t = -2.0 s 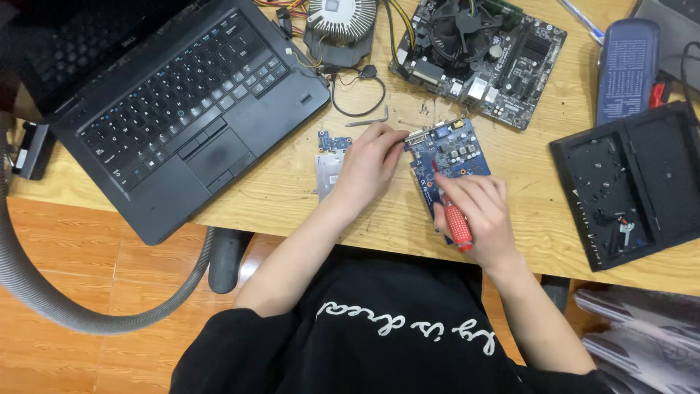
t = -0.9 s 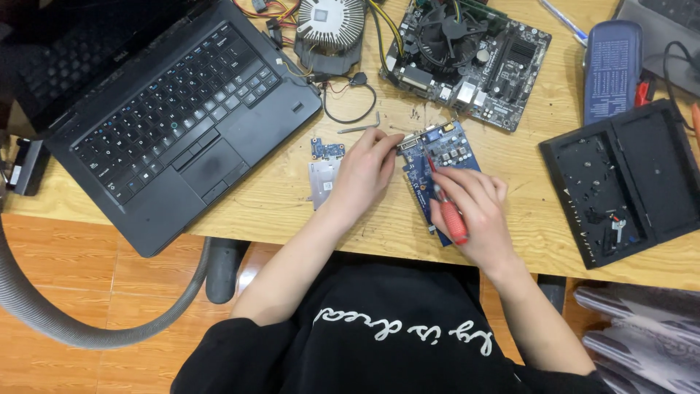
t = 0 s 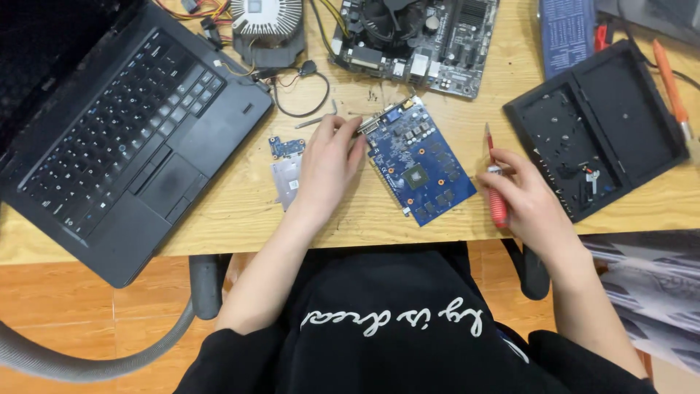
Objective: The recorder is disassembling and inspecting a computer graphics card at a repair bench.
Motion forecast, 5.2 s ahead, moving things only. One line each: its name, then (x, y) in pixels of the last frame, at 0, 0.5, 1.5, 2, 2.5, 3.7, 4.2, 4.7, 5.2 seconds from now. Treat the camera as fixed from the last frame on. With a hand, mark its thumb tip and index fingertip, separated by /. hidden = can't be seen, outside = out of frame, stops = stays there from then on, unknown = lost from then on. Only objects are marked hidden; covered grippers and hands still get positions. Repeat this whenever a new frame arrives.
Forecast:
red-handled screwdriver: (494, 182) (496, 143) stops
black cooling fan with heatsink: (268, 24) (268, 24) (278, 36) (282, 41) (222, 48) (499, 140) (480, 147) (481, 157) (476, 171)
left hand: (363, 138)/(358, 119) (381, 187)/(393, 119) unknown
right hand: (484, 192)/(487, 171) (446, 216)/(461, 170) (446, 224)/(440, 143) (448, 211)/(452, 146) (463, 186)/(466, 145) (478, 191)/(532, 111) (473, 202)/(529, 111) (529, 150)/(465, 131) (530, 142)/(440, 162)

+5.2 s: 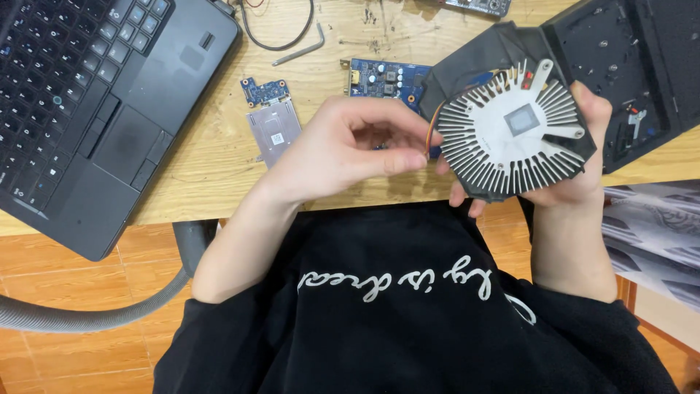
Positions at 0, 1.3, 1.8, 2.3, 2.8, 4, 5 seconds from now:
black cooling fan with heatsink: (509, 120) (596, 101) (580, 104) (500, 126) (496, 120) (492, 130) (477, 133)
left hand: (418, 156)/(432, 136) (416, 174)/(412, 152) (389, 139)/(392, 118) (402, 157)/(403, 130) (387, 151)/(381, 98) (371, 125)/(369, 104) (374, 146)/(386, 153)
right hand: (589, 81)/(462, 105) (655, 109)/(543, 76) (608, 164)/(620, 63) (497, 198)/(551, 61) (492, 191)/(545, 60) (512, 200)/(504, 71) (498, 199)/(505, 70)

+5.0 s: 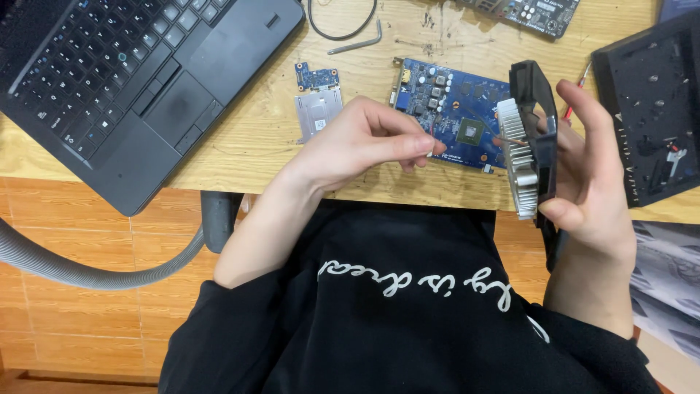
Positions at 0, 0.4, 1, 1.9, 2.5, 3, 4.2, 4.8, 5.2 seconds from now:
blue graphics card: (459, 115) (459, 115) (459, 115) (459, 115) (459, 115) (459, 115) (445, 108) (443, 109) (438, 107)
black cooling fan with heatsink: (529, 144) (525, 144) (484, 139) stops
left hand: (424, 142)/(432, 152) (431, 152)/(433, 149) (415, 146)/(409, 135) (410, 150)/(407, 139) (408, 147)/(407, 136) (407, 151)/(407, 137) (403, 139)/(400, 129) (404, 141)/(404, 128) (397, 139)/(405, 125)
right hand: (545, 212)/(566, 87) (537, 212)/(560, 94) (482, 197)/(519, 96) (475, 200)/(516, 100) (472, 202)/(514, 100) (473, 203)/(518, 101) (471, 201)/(521, 97) stops

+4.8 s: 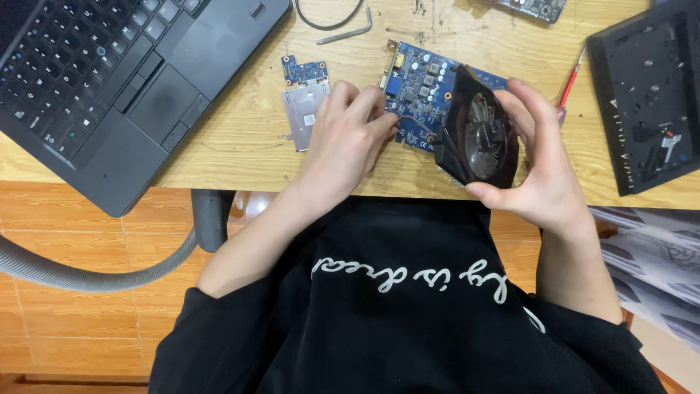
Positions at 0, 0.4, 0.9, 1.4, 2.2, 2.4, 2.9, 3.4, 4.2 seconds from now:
blue graphics card: (431, 101) (429, 99) (427, 101) (435, 105) (407, 82) (404, 80) (409, 77) (454, 73) (468, 93)
black cooling fan with heatsink: (479, 134) (478, 134) (475, 133) (495, 119) (451, 116) (445, 119) (447, 119) (465, 131) hidden
left hand: (395, 134)/(395, 121) (388, 133)/(396, 118) (395, 135)/(392, 123) (397, 133)/(392, 121) (394, 123)/(392, 75) (400, 120)/(399, 70) (418, 113)/(373, 29) (439, 117)/(425, 1) (382, 78)/(452, 70)
right hand: (466, 191)/(514, 88) (465, 193)/(514, 86) (460, 190)/(510, 87) (478, 176)/(539, 75) (445, 166)/(477, 70) (437, 172)/(467, 77) (455, 157)/(499, 62) (476, 125)/(479, 88) (467, 141)/(504, 118)

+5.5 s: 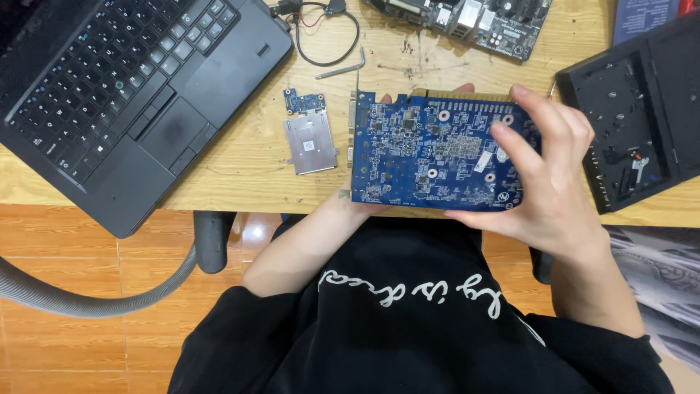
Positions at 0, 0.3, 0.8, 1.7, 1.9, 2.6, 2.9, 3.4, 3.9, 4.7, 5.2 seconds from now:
blue graphics card: (443, 151) (473, 113) (446, 136) (434, 157) (441, 193) (506, 295) (512, 302) (514, 308) (515, 309) (517, 318) (510, 303)
black cooling fan with heatsink: hidden (568, 109) (521, 106) (451, 103) (473, 163) (504, 209) (501, 209) (505, 214) (505, 212) (506, 209) (501, 203)
left hand: (385, 90)/(469, 86) (386, 99)/(438, 97) (387, 124)/(434, 114) (396, 101)/(471, 102) (391, 144)/(482, 142) (458, 290)/(496, 225) (453, 290)/(488, 231) (459, 302)/(489, 239) (459, 302)/(486, 242) (457, 303)/(482, 241) (455, 292)/(480, 231)
right hand: (446, 214)/(493, 124) (486, 205)/(565, 63) (455, 200)/(519, 89) (446, 215)/(493, 141) (445, 215)/(489, 197) (589, 290)/(634, 238) (599, 290)/(629, 222) (600, 276)/(631, 236) (613, 248)/(629, 202) (586, 272)/(576, 242) (630, 203)/(604, 168)

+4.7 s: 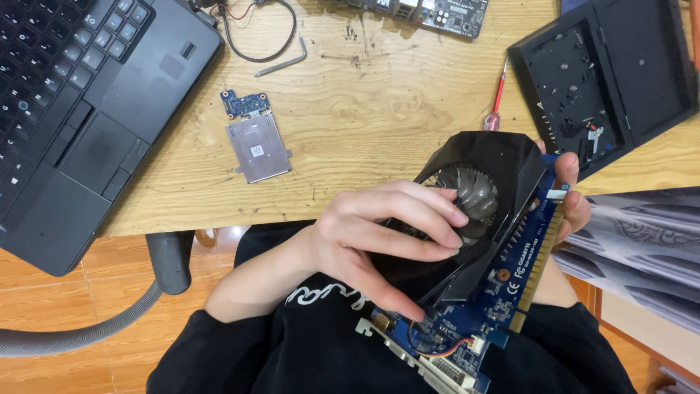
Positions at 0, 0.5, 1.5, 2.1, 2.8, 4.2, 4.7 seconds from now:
blue graphics card: (490, 298) (479, 292) (482, 292) (394, 189) (390, 133) (394, 148) (388, 153)
black cooling fan with heatsink: (462, 213) (457, 207) (453, 211) (427, 150) hidden hidden hidden
left hand: (421, 315)/(439, 252) (418, 303)/(437, 242) (413, 311)/(433, 251) (356, 186)/(386, 163) (336, 120)/(362, 104) (347, 143)/(344, 118) (343, 150)/(298, 97)
right hand: (550, 247)/(539, 219) (586, 181)/(559, 149) (562, 215)/(570, 170) (410, 192)/(488, 139) (405, 193)/(449, 88) (449, 144)/(443, 119) (435, 151)/(459, 100)

